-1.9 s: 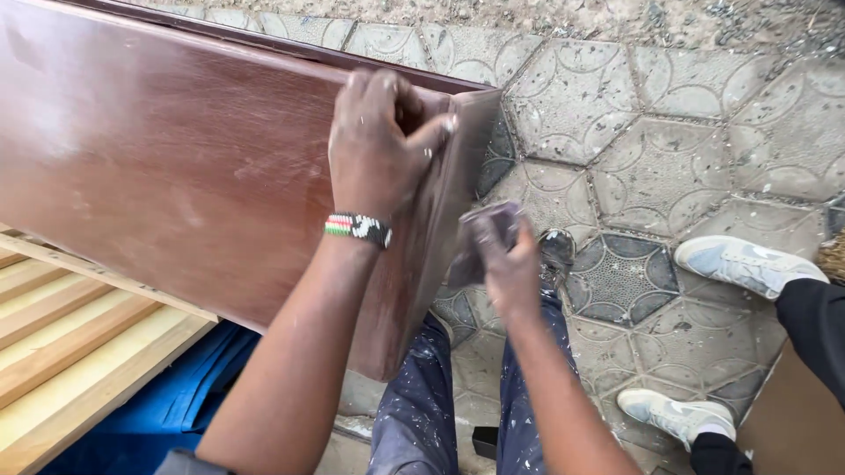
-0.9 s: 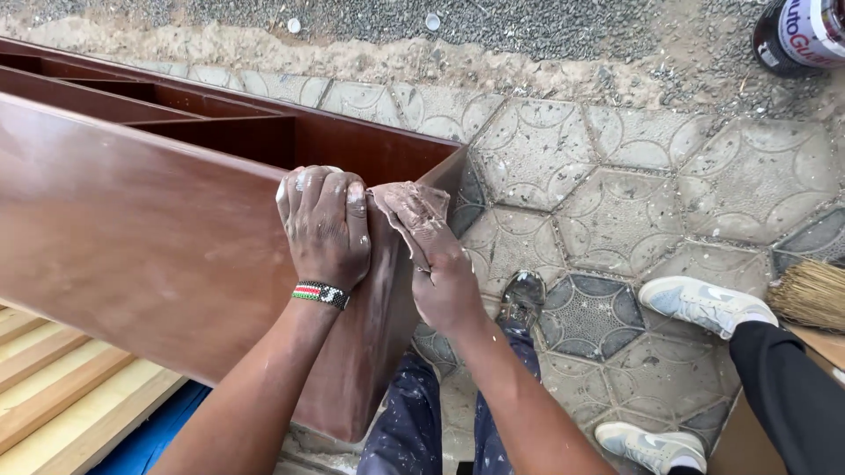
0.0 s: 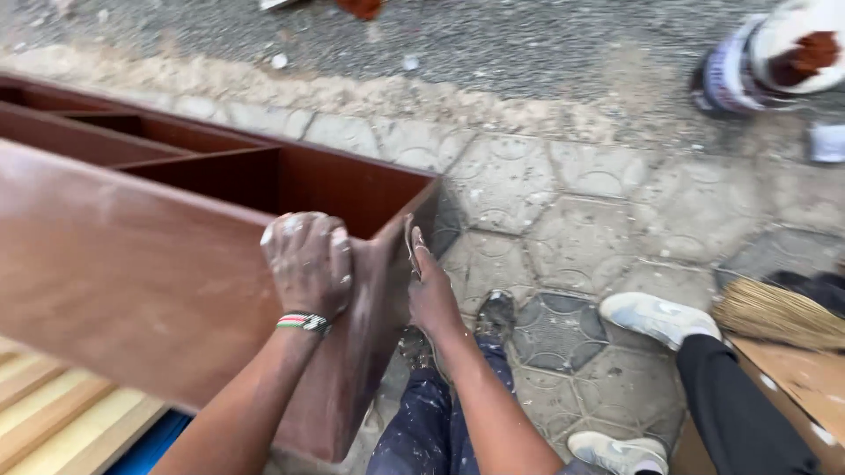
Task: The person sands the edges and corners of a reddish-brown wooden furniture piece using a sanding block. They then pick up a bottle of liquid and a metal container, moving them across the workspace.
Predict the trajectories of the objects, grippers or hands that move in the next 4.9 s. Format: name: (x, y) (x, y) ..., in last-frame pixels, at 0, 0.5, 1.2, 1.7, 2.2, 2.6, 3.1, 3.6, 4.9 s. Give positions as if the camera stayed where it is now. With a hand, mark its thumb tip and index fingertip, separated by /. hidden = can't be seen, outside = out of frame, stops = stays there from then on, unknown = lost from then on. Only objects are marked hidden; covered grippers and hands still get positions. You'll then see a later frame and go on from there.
purple-grey sandpaper: (411, 245) (540, 266) (653, 227) (687, 224) (646, 168) (626, 90) stops
white plastic bottle with yellow label: hidden outside outside outside outside outside outside outside (750, 67)
left hand: (341, 237)/(339, 235) (430, 242)/(424, 232) (660, 177)/(644, 173) (740, 157)/(713, 147) (647, 133)/(616, 122) (501, 55)/(496, 66) (402, 22)/(414, 19) (428, 56)/(438, 59) (705, 29)/(696, 44)
right hand: (415, 283)/(413, 245) (581, 263)/(584, 259) (782, 181)/(784, 185) (791, 151)/(795, 150) (712, 147)/(736, 134) (538, 77)/(546, 88) outside outside (729, 87)/(735, 94)

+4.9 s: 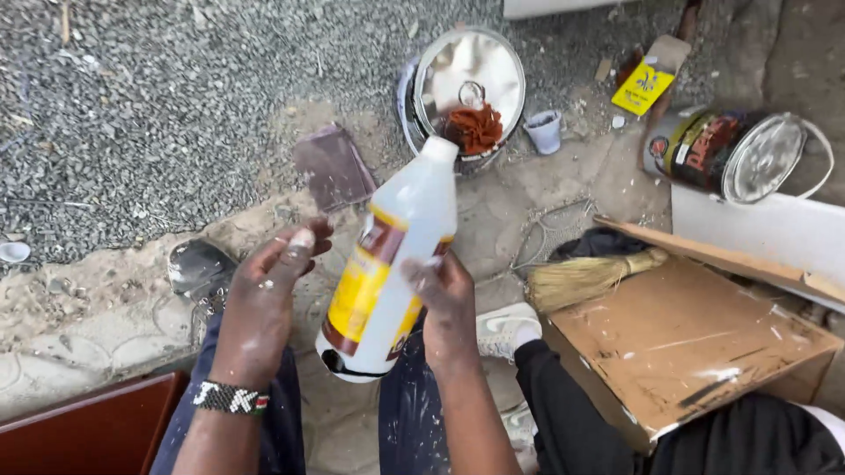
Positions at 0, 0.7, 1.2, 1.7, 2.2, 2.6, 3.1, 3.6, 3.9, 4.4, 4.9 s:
white plastic bottle with yellow label: (389, 261) (377, 252) (412, 251) (362, 261) (361, 134) outside stops
metal paint can: (458, 103) (458, 103) (458, 103) (458, 103) (458, 103) (458, 103) (445, 102) (425, 112) (446, 157) outside hidden
round silver can lid: (470, 92) (470, 92) (470, 92) (470, 92) (470, 92) (470, 92) (479, 84) (464, 101) (495, 153) hidden hidden
red-brown cloth polishing pad: (473, 128) (473, 128) (473, 128) (473, 128) (473, 128) (473, 128) (523, 174) (541, 215) (550, 263) outside hidden
left hand: (310, 239)/(323, 224) (383, 263)/(356, 216) (321, 228)/(334, 218) (314, 231)/(312, 206) (204, 197)/(218, 187) (397, 185)/(370, 167) (430, 162)/(415, 150) (397, 171)/(383, 151) (395, 201)/(397, 184) outside unknown
right hand: (386, 273)/(406, 246) (416, 254)/(408, 244) (440, 232)/(427, 229) (402, 257)/(398, 223) (415, 213)/(422, 177) (477, 135)/(516, 135) (538, 166)/(538, 160) (582, 202)/(542, 195) (565, 308)/(539, 261) outside unknown

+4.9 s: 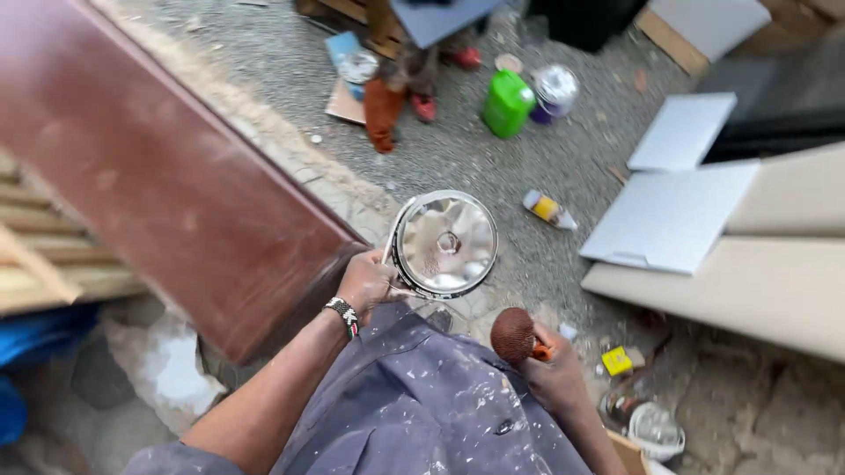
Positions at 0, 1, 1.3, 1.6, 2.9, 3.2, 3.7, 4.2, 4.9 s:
metal paint can: (445, 245) outside outside outside outside outside outside outside outside
round silver can lid: (448, 243) outside outside outside outside outside outside outside outside
red-brown cloth polishing pad: (516, 336) outside (127, 465) outside outside outside outside outside outside
left hand: (395, 283)/(404, 271) outside outside outside outside outside outside outside outside
right hand: (504, 352)/(504, 338) outside outside outside outside outside outside outside outside

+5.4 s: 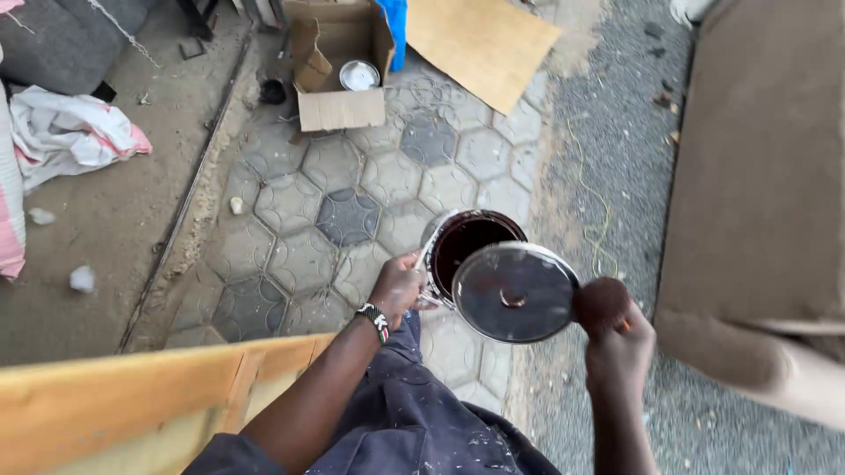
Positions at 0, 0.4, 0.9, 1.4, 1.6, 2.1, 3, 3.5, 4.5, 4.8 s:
metal paint can: (473, 253) (490, 136) (510, 39) outside outside (434, 28) (430, 64) stops
round silver can lid: (515, 293) (499, 142) (518, 22) outside outside (431, 23) (428, 60) stops
red-brown cloth polishing pad: (602, 306) (559, 134) outside outside outside outside (440, 33) (426, 21) (430, 23) (429, 15)
left hand: (421, 284)/(434, 267) (449, 146)/(457, 133) (484, 51)/(484, 51) outside outside/(445, 2) (451, 18)/(451, 36) (440, 17)/(436, 22) (426, 7)/(422, 11) (429, 8)/(427, 11) outside/(427, 5)
right hand: (586, 310)/(583, 304) (547, 143)/(547, 132) (546, 3)/(546, 2) outside outside outside outside (404, 13)/(396, 20) (400, 15)/(397, 20) (388, 10)/(381, 11)

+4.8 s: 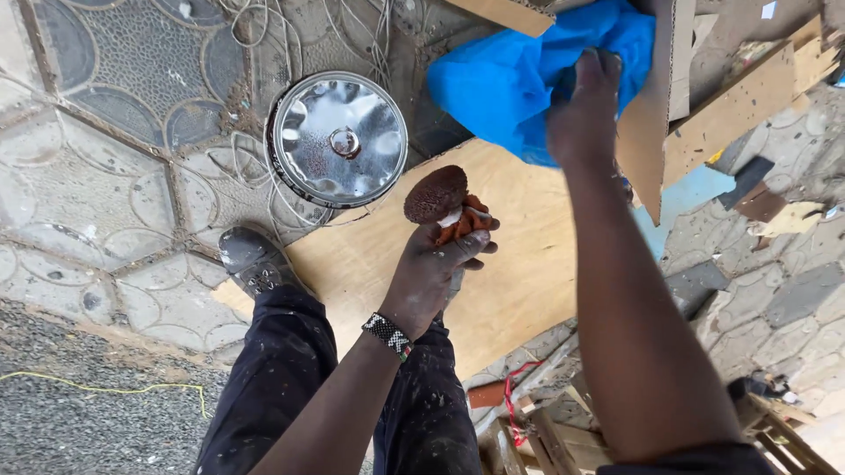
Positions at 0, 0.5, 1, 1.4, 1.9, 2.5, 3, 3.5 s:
red-brown cloth polishing pad: (445, 205) (459, 205) (439, 198) (438, 201) (422, 209) (415, 217) (405, 228) (361, 248)
blue fabric bag: (541, 79) (527, 88) (532, 80) (540, 81) (533, 87) (530, 102) stops
white plastic bottle with yellow label: hidden hidden hidden (553, 94) (552, 102) (562, 158) (584, 316) (473, 302)
left hand: (482, 237)/(484, 213) (491, 245)/(494, 220) (474, 228)/(474, 211) (476, 225)/(470, 214) (463, 232)/(457, 222) (451, 241)/(451, 227) (433, 247)/(450, 228) (392, 266)/(410, 260)
right hand: (562, 89)/(570, 60) (557, 113)/(556, 72) (503, 94)/(568, 64) (496, 114)/(509, 100) (512, 124)/(527, 103) (613, 161)/(627, 175) (730, 387)/(733, 370) (601, 260)/(602, 329)

